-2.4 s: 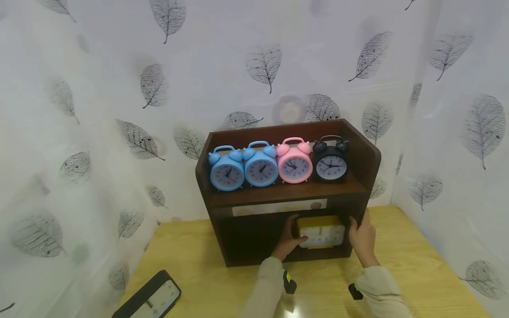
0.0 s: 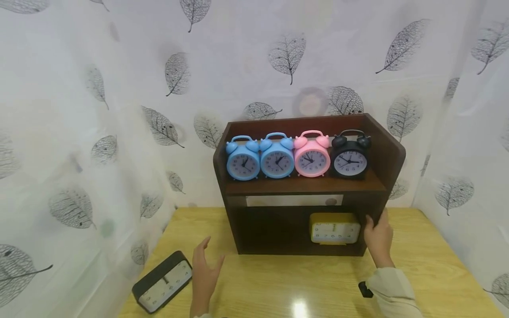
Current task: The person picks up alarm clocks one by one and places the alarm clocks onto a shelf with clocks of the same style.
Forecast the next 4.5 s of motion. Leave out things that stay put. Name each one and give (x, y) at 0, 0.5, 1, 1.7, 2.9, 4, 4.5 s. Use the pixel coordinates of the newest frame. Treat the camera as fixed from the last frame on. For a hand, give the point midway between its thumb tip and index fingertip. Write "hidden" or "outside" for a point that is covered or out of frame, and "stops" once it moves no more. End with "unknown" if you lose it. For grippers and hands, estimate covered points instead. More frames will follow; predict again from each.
black rectangular alarm clock: (163, 283) (163, 283) (166, 282) (166, 281) (171, 279) stops
left hand: (216, 247) (185, 257) (160, 265) (154, 272) (169, 270) (155, 276) (159, 284)

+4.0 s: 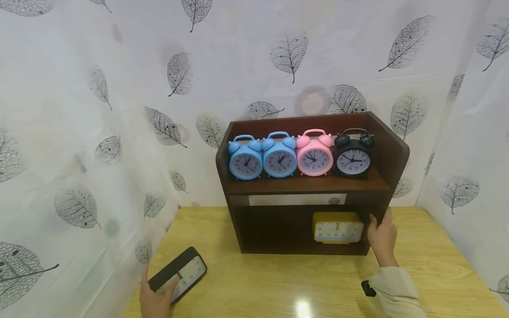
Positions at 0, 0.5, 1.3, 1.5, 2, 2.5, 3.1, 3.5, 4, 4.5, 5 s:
black rectangular alarm clock: (177, 276) (178, 276) (178, 277) (179, 276) (179, 276) (179, 276) (179, 276) (183, 274) (190, 259) (205, 249) (225, 245)
left hand: (159, 275) (163, 283) (169, 289) (171, 290) (171, 288) (171, 288) (171, 287) (173, 286) (181, 267) (194, 257) (215, 249)

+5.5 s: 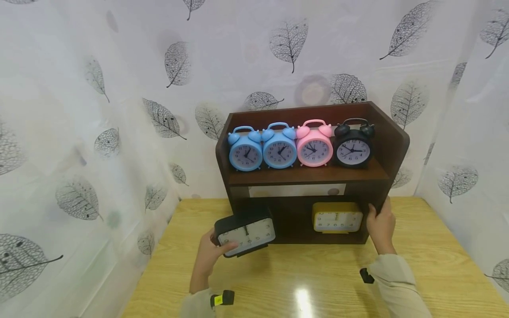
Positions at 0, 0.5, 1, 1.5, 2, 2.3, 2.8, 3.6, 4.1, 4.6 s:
black rectangular alarm clock: (245, 231) (258, 227) (267, 222) (270, 219) (276, 218) (280, 217) (283, 214) (283, 212) (284, 214) (285, 216)
left hand: (234, 236) (247, 229) (256, 223) (252, 219) (260, 218) (262, 215) (265, 211) stops

